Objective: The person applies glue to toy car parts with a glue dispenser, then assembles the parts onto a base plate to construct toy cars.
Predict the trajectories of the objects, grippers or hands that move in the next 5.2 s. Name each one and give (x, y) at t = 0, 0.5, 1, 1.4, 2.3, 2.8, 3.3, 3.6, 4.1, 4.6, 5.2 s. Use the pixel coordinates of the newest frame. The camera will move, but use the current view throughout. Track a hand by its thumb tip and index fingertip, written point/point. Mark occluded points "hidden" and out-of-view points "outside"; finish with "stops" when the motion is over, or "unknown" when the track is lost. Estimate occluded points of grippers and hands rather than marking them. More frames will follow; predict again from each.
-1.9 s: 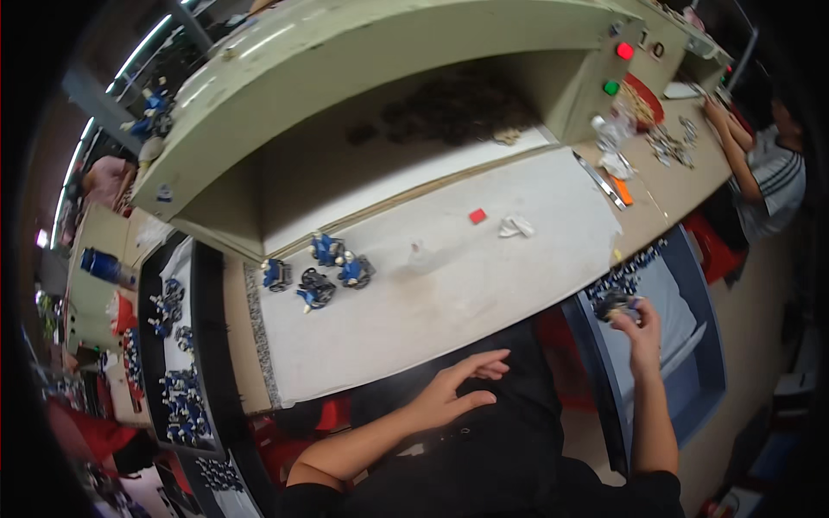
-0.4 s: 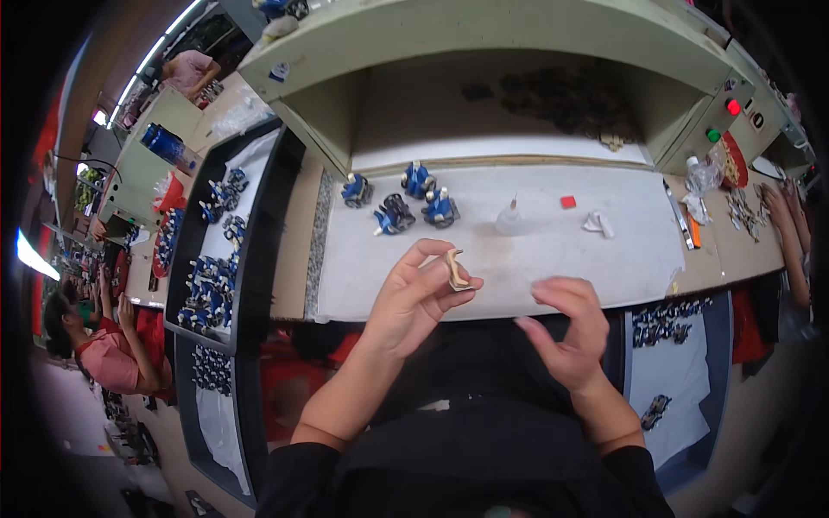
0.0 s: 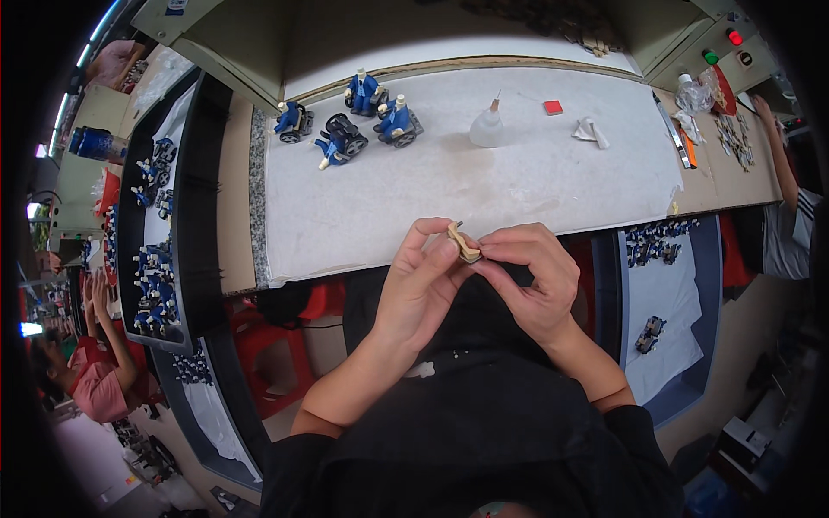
tan and grey chair-back piece: (464, 243) (472, 250) (472, 249) (476, 252) (477, 249) (487, 255) stops
left hand: (446, 245)/(447, 223) (458, 263)/(455, 220) (466, 265)/(452, 219) (467, 268)/(454, 220) (459, 253)/(477, 225) (478, 272)/(476, 231) (481, 273)/(475, 238) (468, 258)/(467, 224) (471, 257)/(478, 221) (470, 256)/(475, 221) (475, 263)/(477, 231)
right hand: (478, 263)/(489, 247) (481, 268)/(490, 246) (483, 266)/(489, 245) (488, 264)/(492, 249) (494, 259)/(498, 233) (497, 262)/(505, 242) (496, 260)/(504, 241) (486, 270)/(498, 251) (486, 270)/(496, 252) (483, 275)/(497, 253) (502, 268)/(501, 245)

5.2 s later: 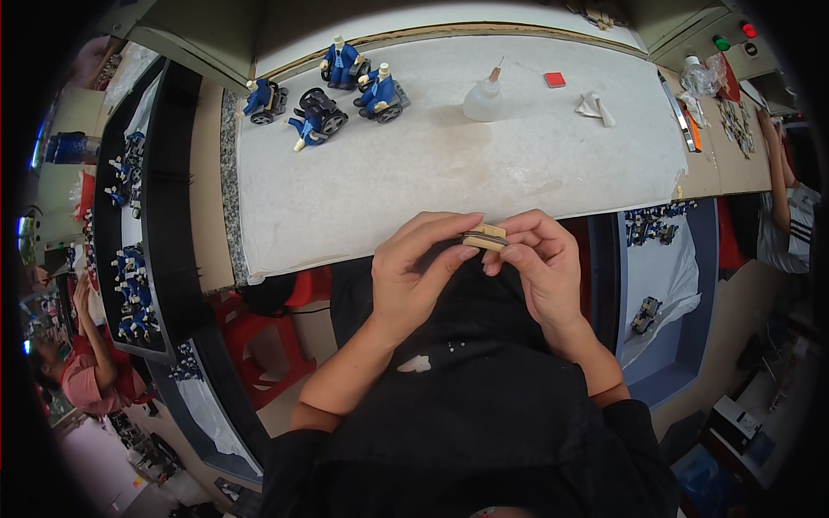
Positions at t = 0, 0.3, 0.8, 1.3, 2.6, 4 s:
tan and grey chair-back piece: (484, 238) (483, 240) (483, 238) (483, 242) (482, 240) (764, 143)
left hand: (469, 249)/(471, 215) (468, 252)/(469, 219) (471, 255)/(470, 217) (467, 256)/(471, 220) (467, 254)/(470, 215) (390, 239)/(378, 203)
right hand: (499, 255)/(498, 230) (488, 265)/(503, 226) (488, 259)/(498, 226) (491, 259)/(497, 232) (488, 252)/(503, 222) (742, 153)/(763, 116)

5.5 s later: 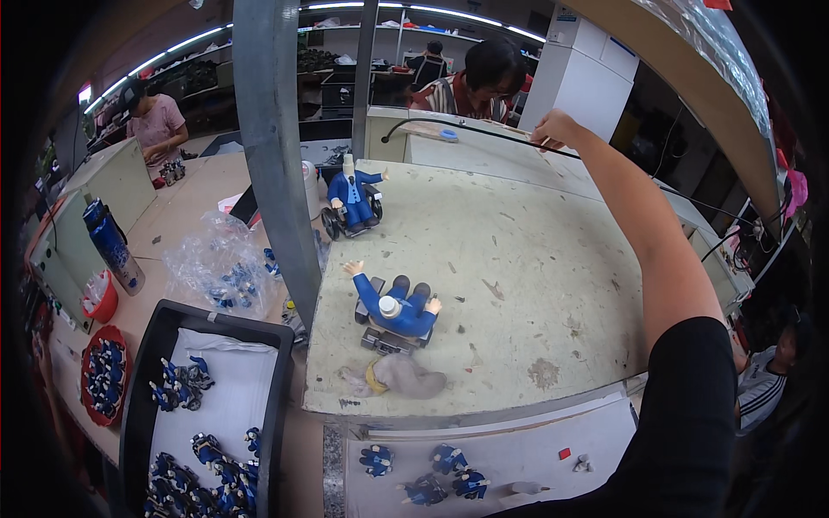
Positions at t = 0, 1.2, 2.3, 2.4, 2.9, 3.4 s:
blue-suited wheelchair figurine: (425, 491) (425, 491) outside stops
needle-tip glue bottle: (523, 488) (523, 488) (552, 510) (556, 512) (591, 506) (588, 510)
left hand: outside (435, 517)/(437, 504) outside/(481, 509) outside/(481, 505) outside/(481, 510) outside/(488, 511)

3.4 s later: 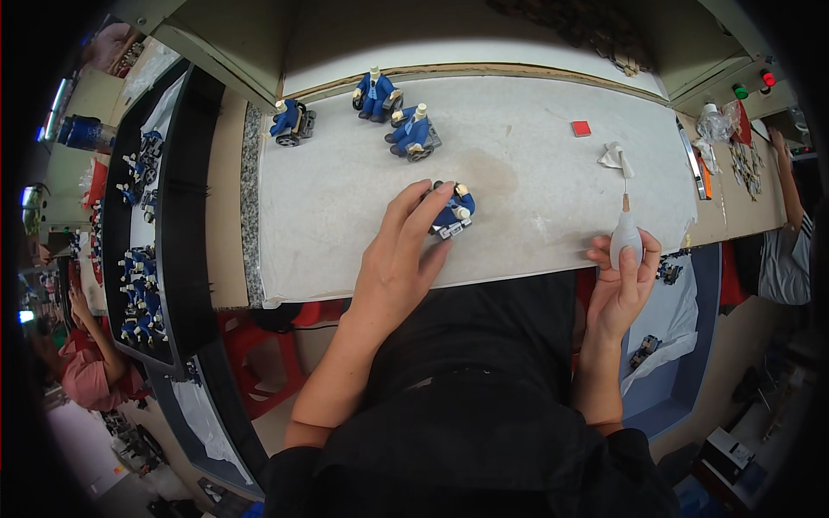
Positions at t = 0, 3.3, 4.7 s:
needle-tip glue bottle: (626, 241) hidden (521, 279)
left hand: (444, 244)/(442, 188) (441, 244)/(442, 206) (439, 243)/(437, 199)

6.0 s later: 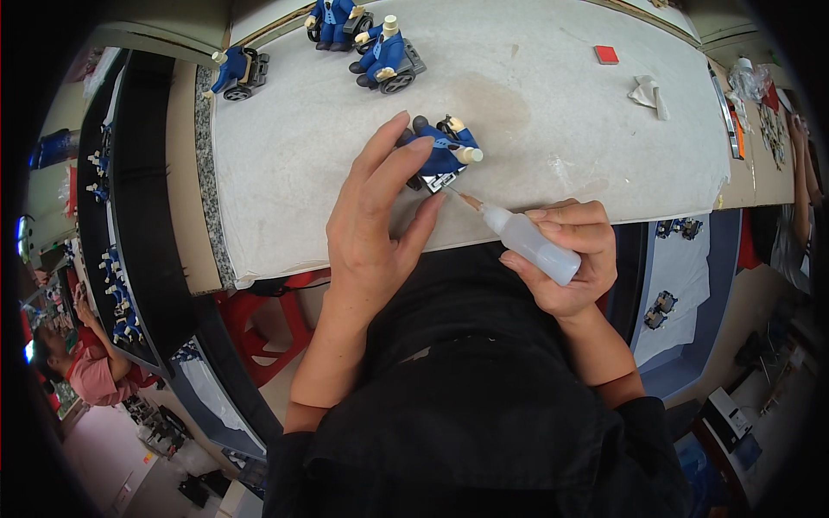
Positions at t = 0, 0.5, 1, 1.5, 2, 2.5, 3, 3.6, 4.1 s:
needle-tip glue bottle: (534, 245) (532, 244) (534, 245) (537, 242) (538, 239) (536, 239) (573, 237) (520, 64) (520, 64)
left hand: (435, 192)/(421, 139) (436, 192)/(423, 142) (437, 193)/(420, 143) (436, 196)/(413, 138) (435, 189)/(417, 138) (434, 190)/(416, 139) (430, 187)/(416, 130) (422, 194)/(400, 124) (438, 204)/(424, 136)
right hand: (491, 259)/(544, 232) (489, 258)/(543, 230) (490, 260)/(543, 232) (495, 255)/(545, 229) (496, 251)/(547, 227) (495, 252)/(547, 228) (530, 249)/(590, 225) (519, 83)/(535, 22) outside

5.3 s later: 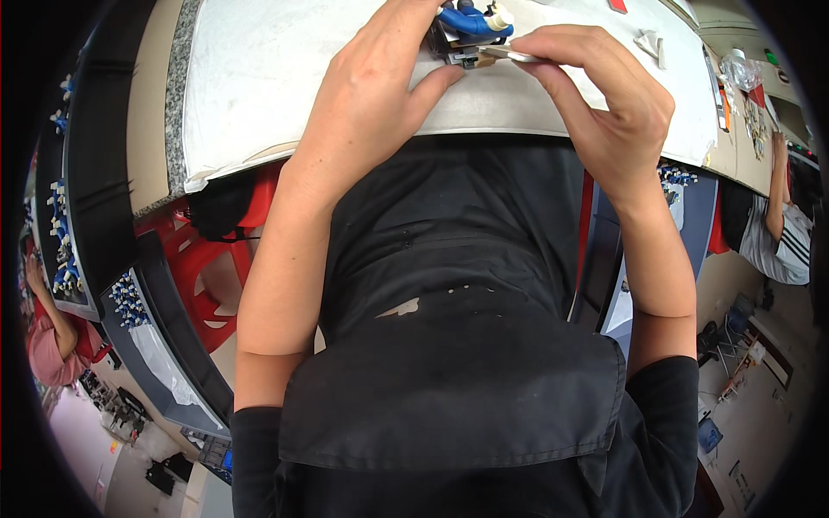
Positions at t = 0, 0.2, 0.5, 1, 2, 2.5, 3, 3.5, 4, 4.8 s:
blue-suited wheelchair figurine: (469, 28) (469, 29) (469, 30) (467, 28) (454, 21) (484, 53) (551, 114) (547, 132) (545, 148) (498, 55)
tan and grey chair-back piece: (503, 53) (494, 52) (489, 53) (483, 52) (482, 45) (517, 44) (571, 104) (572, 115) (573, 142) (530, 38)
crumpled white tissue: (650, 45) (650, 45) (650, 45) (650, 45) (650, 45) (650, 45) (650, 45) (650, 45) (650, 45) (553, 134)
left hand: (459, 70)/outside (457, 67)/outside (455, 66)/outside (457, 68)/outside (457, 48)/outside (493, 80)/(486, 5) (551, 103)/(543, 47) (546, 122)/(545, 79) (546, 136)/(542, 96) (520, 61)/(489, 30)
right hand: (536, 58)/(523, 39) (527, 57)/(513, 37) (525, 58)/(512, 40) (520, 59)/(504, 41) (511, 36)/(511, 35) (500, 114)/(506, 30) (527, 138)/(568, 49) (514, 153)/(556, 72) (503, 175)/(556, 98) (560, 160)/(569, 133)

